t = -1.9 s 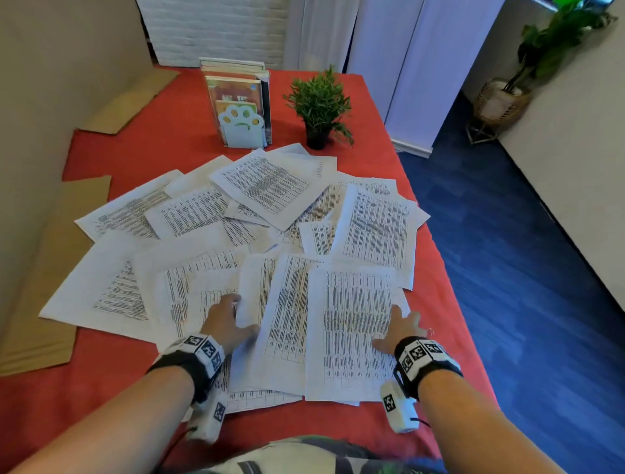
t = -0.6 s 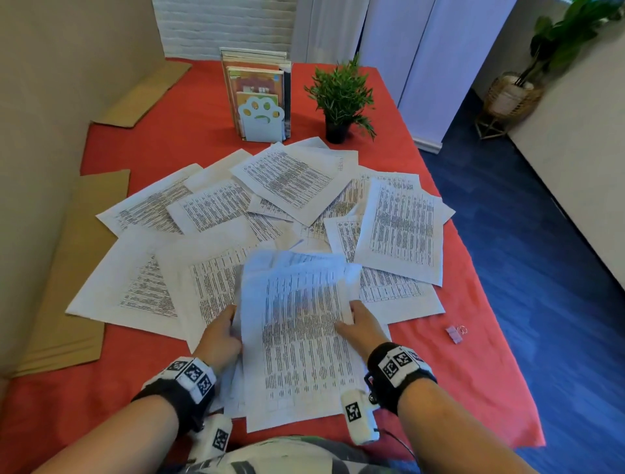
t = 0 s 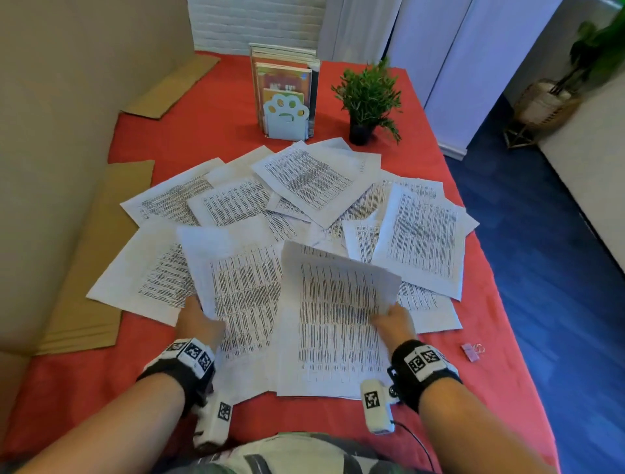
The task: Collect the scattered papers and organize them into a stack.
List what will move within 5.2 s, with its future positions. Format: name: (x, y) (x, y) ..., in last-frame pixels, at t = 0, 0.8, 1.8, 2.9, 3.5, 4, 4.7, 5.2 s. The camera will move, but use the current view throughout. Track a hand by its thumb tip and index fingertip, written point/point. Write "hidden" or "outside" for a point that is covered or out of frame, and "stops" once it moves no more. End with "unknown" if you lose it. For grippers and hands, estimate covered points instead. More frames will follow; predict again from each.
first stack of printed papers: (317, 321) (302, 295) (276, 292) (318, 310) (293, 294) (257, 281) (268, 298) (299, 242)
left hand: (219, 322)/(206, 303) (248, 276)/(247, 279) (233, 299)/(233, 290) (275, 307)/(275, 309) (259, 306)/(250, 285) (226, 302)/(218, 280) (239, 316)/(224, 293) (268, 262)/(256, 241)
right hand: (373, 320)/(373, 316) (342, 282)/(344, 271) (384, 282)/(386, 286) (389, 333)/(376, 328) (381, 293)/(371, 285) (421, 263)/(421, 240) (365, 280)/(361, 246) (347, 260)/(346, 244)

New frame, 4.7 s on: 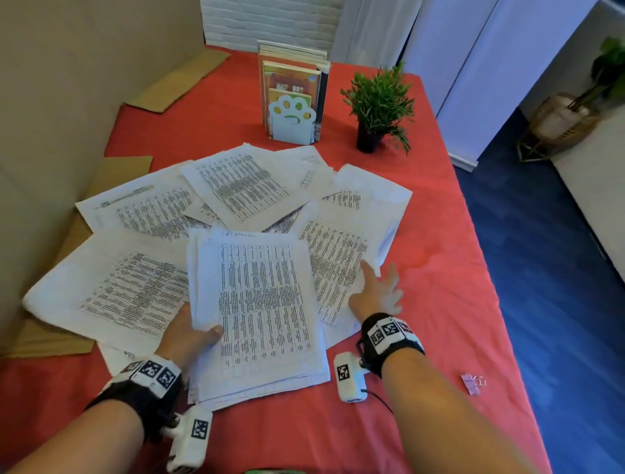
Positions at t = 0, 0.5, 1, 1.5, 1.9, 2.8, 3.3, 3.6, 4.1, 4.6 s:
first stack of printed papers: (259, 311) (294, 256) (307, 278) (304, 259) (439, 268) (445, 280) stops
second stack of printed papers: hidden hidden hidden hidden (326, 263) (320, 259) (304, 274) (307, 296) (328, 297) (298, 314)
left hand: (225, 330)/(211, 304) (257, 277)/(247, 253) (279, 298)/(256, 253) (273, 266)/(262, 253) (266, 298)/(249, 270) (154, 324)/(98, 327) (173, 328)/(129, 305) (192, 337)/(159, 296) (164, 332)/(151, 316) (136, 317)/(120, 290)
right hand: (362, 299)/(360, 262) (343, 280)/(343, 262) (350, 309)/(356, 274) (358, 283)/(353, 284) (491, 292)/(487, 289) (356, 265)/(374, 249) (350, 281)/(343, 253) (349, 296)/(351, 260) (378, 280)/(370, 284) (336, 289)/(339, 299)

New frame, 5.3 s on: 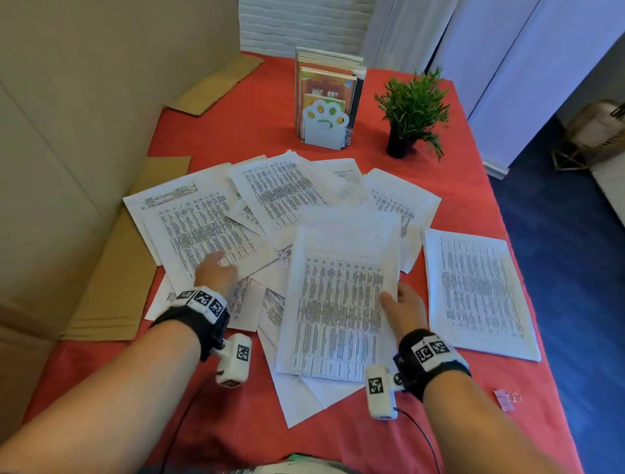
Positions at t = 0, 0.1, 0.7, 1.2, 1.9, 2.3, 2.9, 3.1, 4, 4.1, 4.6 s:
second stack of printed papers: (342, 298) (345, 307) (331, 305) (305, 294) (233, 317) (216, 306) (239, 305) (243, 310) (283, 297) (290, 296) (270, 307)
left hand: (232, 267)/(222, 252) (206, 283)/(187, 269) (205, 326)/(223, 302) (177, 322)/(200, 295) (193, 337)/(180, 315) (175, 329)/(166, 310) (199, 323)/(192, 298) (205, 326)/(177, 285) (249, 303)/(247, 311) (257, 303)/(254, 311) (225, 320)/(197, 283)
right hand: (383, 292)/(383, 292) (386, 299)/(384, 301) (373, 298)/(370, 300) (345, 288)/(341, 288) (308, 262)/(287, 254) (309, 255)/(302, 242) (363, 267)/(375, 244) (370, 273)/(376, 254) (368, 317)/(370, 296) (372, 319)/(368, 300) (399, 331)/(393, 330)

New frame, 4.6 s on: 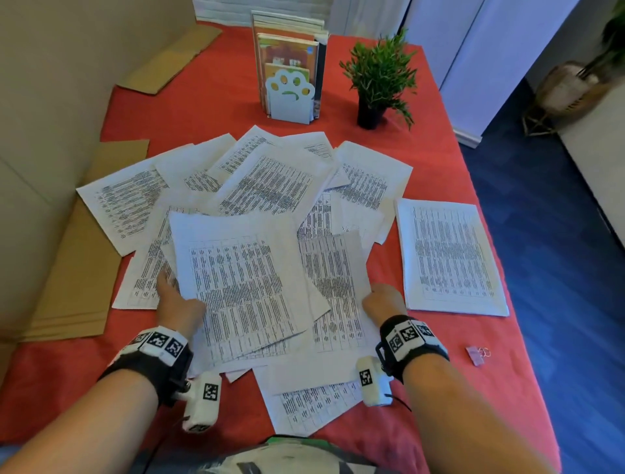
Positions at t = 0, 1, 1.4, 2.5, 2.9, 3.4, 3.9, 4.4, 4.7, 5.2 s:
second stack of printed papers: (244, 288) (218, 278) (296, 263) (268, 199) (272, 202) (287, 267) (294, 311) (300, 327) (316, 303) (301, 290)
left hand: (197, 306)/(165, 271) (170, 294)/(177, 268) (247, 249)/(257, 261) (137, 241)/(138, 252) (136, 243)/(121, 235) (166, 265)/(170, 259) (176, 291)/(159, 251) (191, 257)/(198, 261) (188, 301)/(190, 292) (193, 303)/(197, 293)
right hand: (374, 300)/(369, 300) (386, 269)/(385, 253) (335, 274)/(342, 257) (302, 209)/(303, 210) (307, 221)/(313, 209) (335, 273)/(329, 266) (351, 298)/(340, 291) (361, 302)/(350, 293) (376, 289)/(366, 282) (364, 290)/(357, 284)

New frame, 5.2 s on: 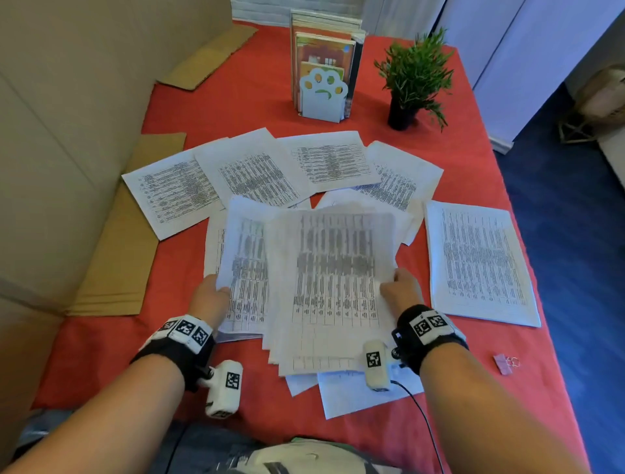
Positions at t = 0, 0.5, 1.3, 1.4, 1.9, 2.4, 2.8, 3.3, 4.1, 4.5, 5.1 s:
second stack of printed papers: (327, 285) (298, 290) (265, 274) (260, 273) (264, 277) (250, 263) (229, 259) (313, 312) (332, 209) (343, 241) (341, 242)
left hand: (223, 291)/(227, 282) (262, 295)/(251, 283) (218, 286)/(212, 279) (209, 284)/(206, 273) (212, 287)/(210, 276) (209, 284)/(196, 269) (187, 280)/(183, 261) (257, 268)/(240, 259) (294, 234)/(292, 216) (296, 225)/(263, 195) (303, 224)/(269, 194)
right hand: (391, 290)/(383, 284) (358, 289)/(353, 273) (360, 290)/(364, 293) (360, 289)/(367, 289) (349, 286)/(354, 278) (371, 271)/(370, 259) (417, 238)/(417, 234) (368, 282)/(367, 280) (387, 241)/(394, 210) (386, 269)/(388, 236) (387, 251)/(397, 222)

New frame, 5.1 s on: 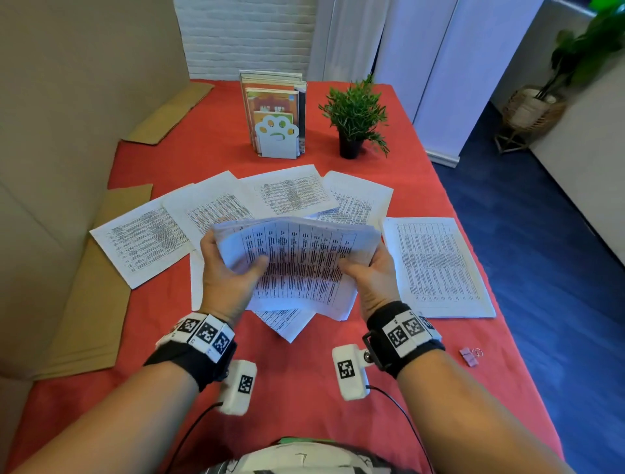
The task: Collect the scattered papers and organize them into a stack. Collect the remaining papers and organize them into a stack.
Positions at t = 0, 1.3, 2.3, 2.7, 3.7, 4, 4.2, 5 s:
second stack of printed papers: (298, 264) (302, 261) (326, 246) (446, 254) (436, 259) stops
printed paper sheet: (144, 237) (144, 237) (144, 237) (144, 237) (144, 237) (143, 229) (144, 225) (239, 312)
printed paper sheet: (215, 210) (215, 210) (215, 210) (215, 210) (215, 210) (215, 210) (218, 211) (266, 263)
printed paper sheet: (356, 200) (356, 200) (356, 200) (356, 200) (356, 200) (344, 202) (339, 202) (322, 220)
printed paper sheet: (197, 279) (197, 279) (197, 279) (197, 279) (197, 279) (197, 279) (197, 279) (175, 209)
printed paper sheet: (287, 322) (287, 322) (287, 322) (287, 322) (287, 322) (292, 265) (290, 264) (257, 368)
left hand: (263, 253)/(229, 230) (282, 283)/(272, 259) (279, 258)/(266, 257) (276, 294)/(259, 284) (149, 278)/(131, 281) (149, 268)/(141, 269) (141, 275)/(148, 261) (183, 340)/(215, 321)
right hand: (339, 266)/(342, 239) (331, 271)/(332, 262) (384, 270)/(386, 267) (478, 295)/(474, 292) (350, 256)/(350, 240) (355, 249)/(350, 233) (347, 250)/(338, 234) (338, 276)/(330, 268)

